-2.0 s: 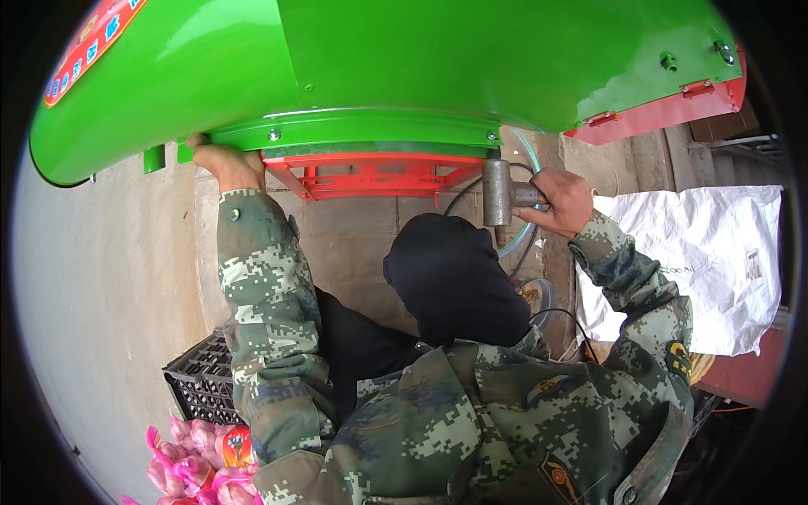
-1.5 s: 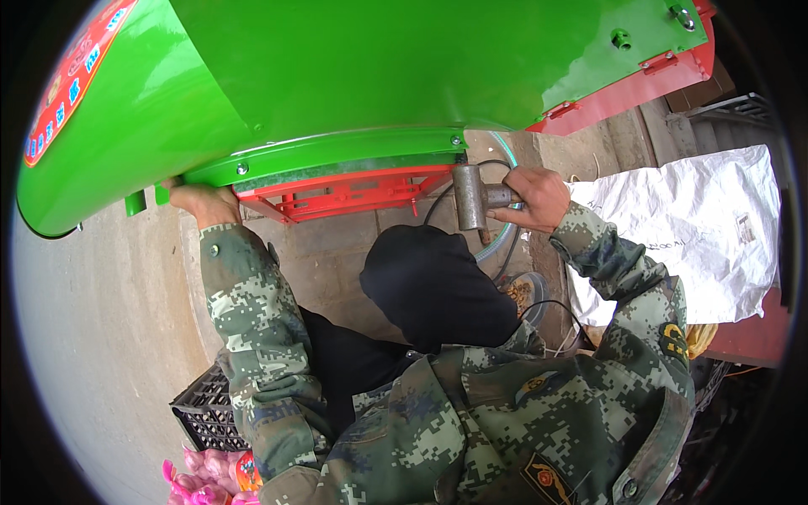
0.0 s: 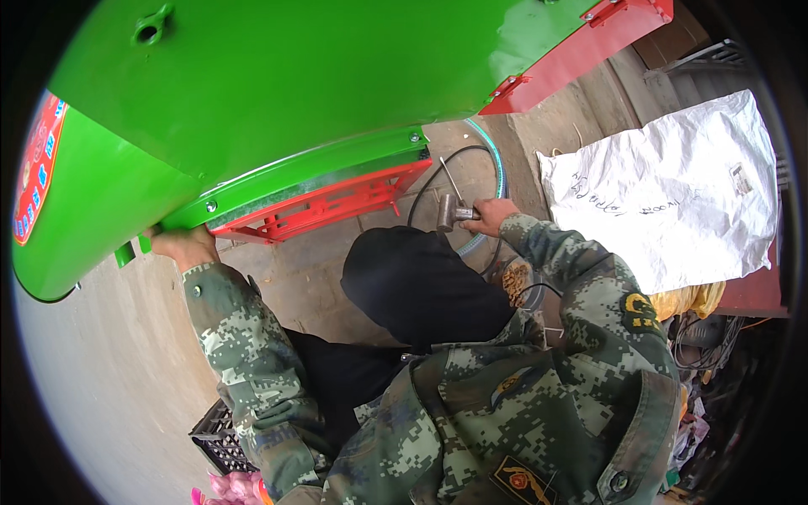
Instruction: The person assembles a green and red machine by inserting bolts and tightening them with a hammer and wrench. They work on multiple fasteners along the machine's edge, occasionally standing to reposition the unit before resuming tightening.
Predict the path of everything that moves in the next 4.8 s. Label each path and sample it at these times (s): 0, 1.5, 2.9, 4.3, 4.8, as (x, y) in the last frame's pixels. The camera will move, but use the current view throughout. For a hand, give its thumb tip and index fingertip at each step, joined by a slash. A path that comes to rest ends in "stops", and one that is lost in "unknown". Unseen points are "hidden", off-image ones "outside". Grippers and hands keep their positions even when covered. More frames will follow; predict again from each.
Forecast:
steel hammer: (454, 213) (425, 211) hidden hidden hidden
left hand: (144, 212)/(155, 186) (364, 153)/(370, 145) (395, 168)/(402, 143) (400, 293)/(372, 285) outside/(177, 499)
right hand: (464, 226)/(480, 213) (425, 176)/(427, 174) (448, 125)/(453, 127) (407, 248)/(408, 265) (153, 430)/(223, 487)

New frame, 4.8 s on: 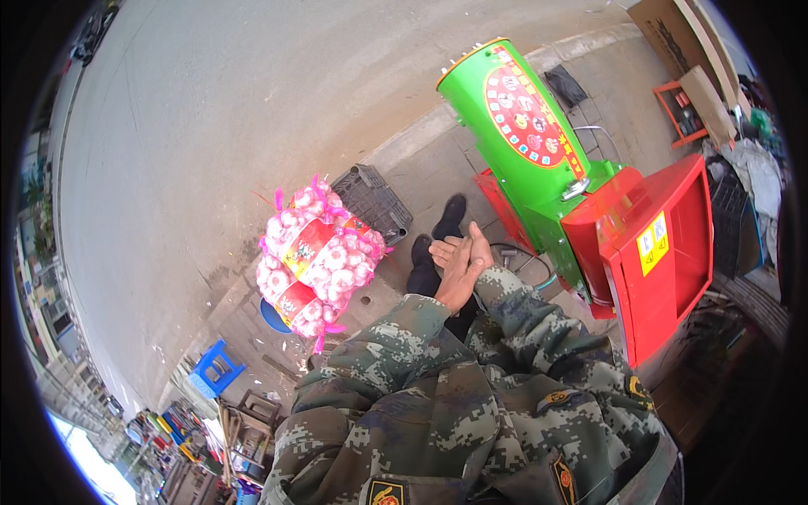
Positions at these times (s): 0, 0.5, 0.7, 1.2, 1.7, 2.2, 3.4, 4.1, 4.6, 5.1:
dark open-ended wrench: hidden hidden hidden hidden hidden hidden (558, 232) (558, 232) (549, 234) (513, 145)
left hand: (470, 255)/(471, 244) (409, 189)/(414, 191) (438, 172)/(441, 179) (464, 172)/(462, 174) (390, 122)/(386, 122) (309, 89)/(308, 88) (630, 254)/(629, 247) (554, 135)/(553, 134) (539, 132)/(535, 128) (533, 120)/(528, 115)
right hand: (467, 223)/(440, 237) (470, 171)/(454, 177) (450, 151)/(434, 160) (469, 148)/(458, 153) (520, 137)/(512, 136) (498, 149)/(490, 146) (529, 206)/(523, 205) (534, 229)/(527, 235) (527, 224)/(519, 223) (480, 122)/(474, 117)

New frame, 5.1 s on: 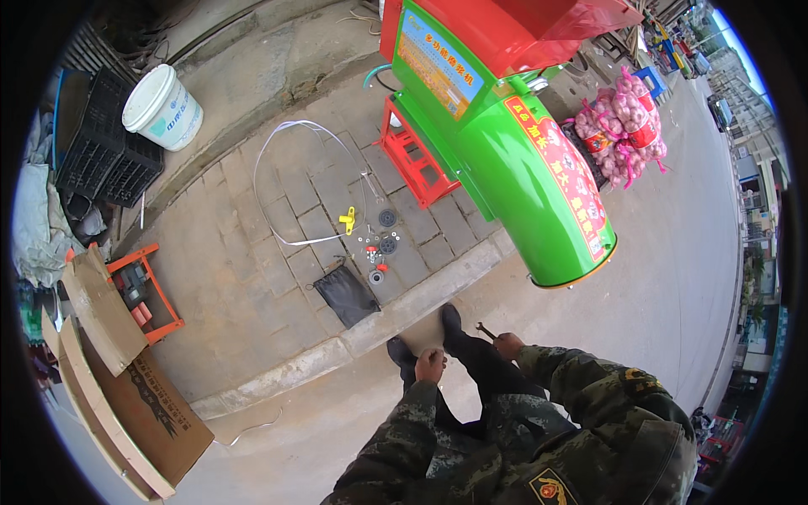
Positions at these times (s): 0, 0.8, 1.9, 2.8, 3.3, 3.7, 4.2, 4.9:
dark open-ended wrench: (489, 333) (617, 320) (630, 157) (586, 19) outside outside outside outside
left hand: (441, 350)/(442, 352) (560, 260)/(527, 255) (556, 286)/(518, 295) (617, 256)/(608, 266) (613, 178)/(610, 191) (573, 157)/(568, 162) (517, 186)/(506, 192) (531, 184)/(513, 189)
right hand: (495, 345)/(497, 348) (604, 325)/(601, 331) (617, 176)/(614, 182) (573, 49)/(575, 56) outside (428, 8)/(428, 16) outside outside

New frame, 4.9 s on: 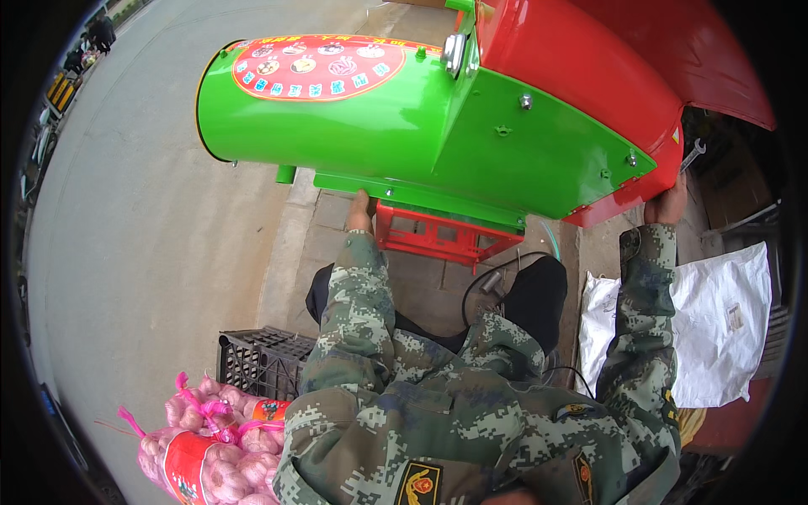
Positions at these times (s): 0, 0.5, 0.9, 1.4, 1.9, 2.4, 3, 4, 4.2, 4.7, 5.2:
dark open-ended wrench: (691, 158) (725, 139) (670, 207) (595, 271) (549, 226) (546, 219) (551, 224) (530, 257) (557, 238) (556, 223) (537, 238)
left hand: (358, 190)/(368, 183) (358, 195)/(375, 186) (365, 194)/(373, 187) (372, 200)/(369, 191) (489, 228)/(496, 226) (503, 221)/(508, 218) (505, 221)/(510, 217) (504, 217)/(518, 221) (501, 215)/(513, 215) (503, 216)/(515, 214) (503, 215)/(519, 216)
right hand: (676, 164)/(671, 151) (711, 136)/(708, 124) (710, 130)/(705, 117) (605, 257)/(598, 259) (562, 228)/(557, 236) (557, 218)/(559, 222) (557, 223)/(562, 229) (532, 239)/(521, 254) (561, 234)/(556, 251) (562, 222)/(565, 235) (538, 237)/(530, 255)

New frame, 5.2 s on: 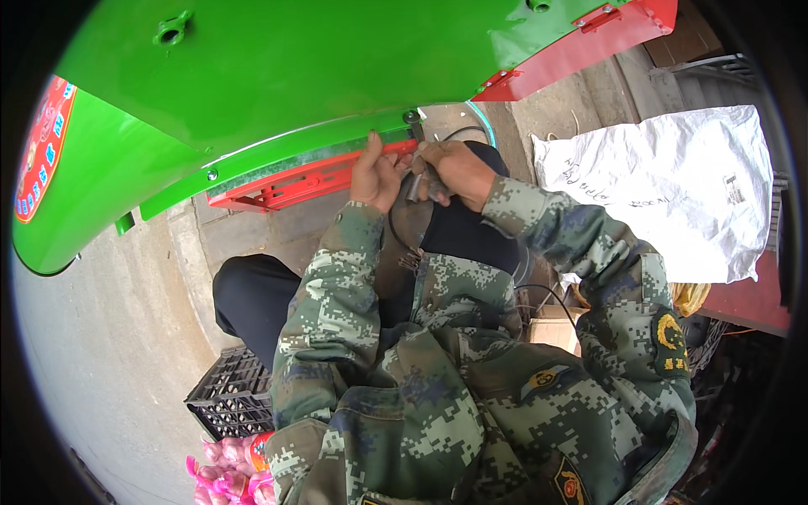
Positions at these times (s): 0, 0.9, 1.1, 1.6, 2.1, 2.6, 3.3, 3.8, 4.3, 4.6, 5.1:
dark open-ended wrench: (420, 146) (444, 115) (442, 112) (422, 150) (451, 138) (445, 112) (440, 113) (406, 160) (445, 118) (443, 110) (427, 145)
right hand: (422, 145)/(418, 171) (453, 110)/(466, 125) (451, 108)/(455, 114) (421, 151)/(411, 170) (461, 138)/(460, 159) (460, 110)/(469, 120) (452, 111)/(465, 125) (396, 163)/(387, 180) (459, 115)/(476, 136) (454, 105)/(472, 121) (427, 157)/(424, 176)

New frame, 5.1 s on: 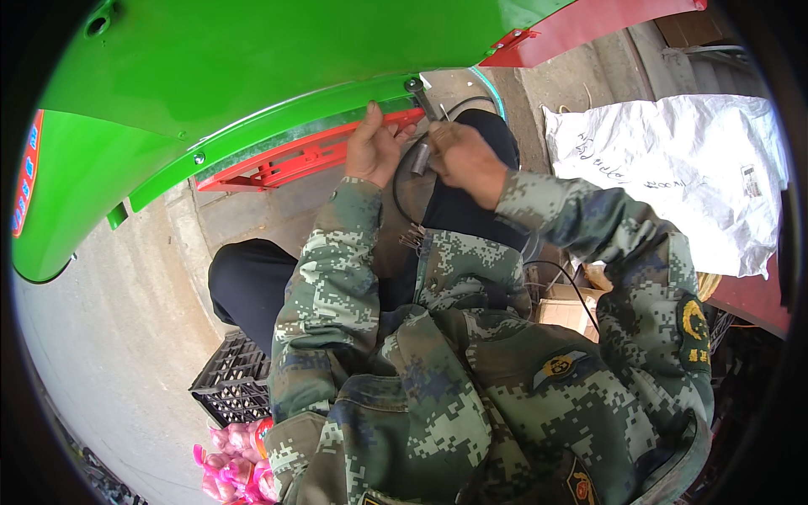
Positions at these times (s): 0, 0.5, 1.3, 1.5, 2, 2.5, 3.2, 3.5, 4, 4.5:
dark open-ended wrench: (429, 115) (454, 109) (401, 118) (387, 139) (447, 99) (447, 108) (432, 111) (443, 109) (396, 119) (448, 109)
left hand: (367, 104)/(387, 89) (368, 102)/(386, 89) (370, 109)/(391, 102) (368, 111)/(387, 105) (366, 104)/(384, 91) (371, 105)/(388, 91) (367, 104)/(384, 91) (367, 103)/(385, 90) (383, 114)/(390, 105) (371, 104)/(387, 90)
right hand: (430, 128)/(427, 147) (463, 112)/(470, 139) (382, 124)/(377, 138) (383, 146)/(377, 157) (457, 102)/(469, 125) (454, 112)/(460, 136) (439, 121)/(434, 143) (452, 113)/(451, 139) (377, 129)/(368, 144) (463, 113)/(467, 137)

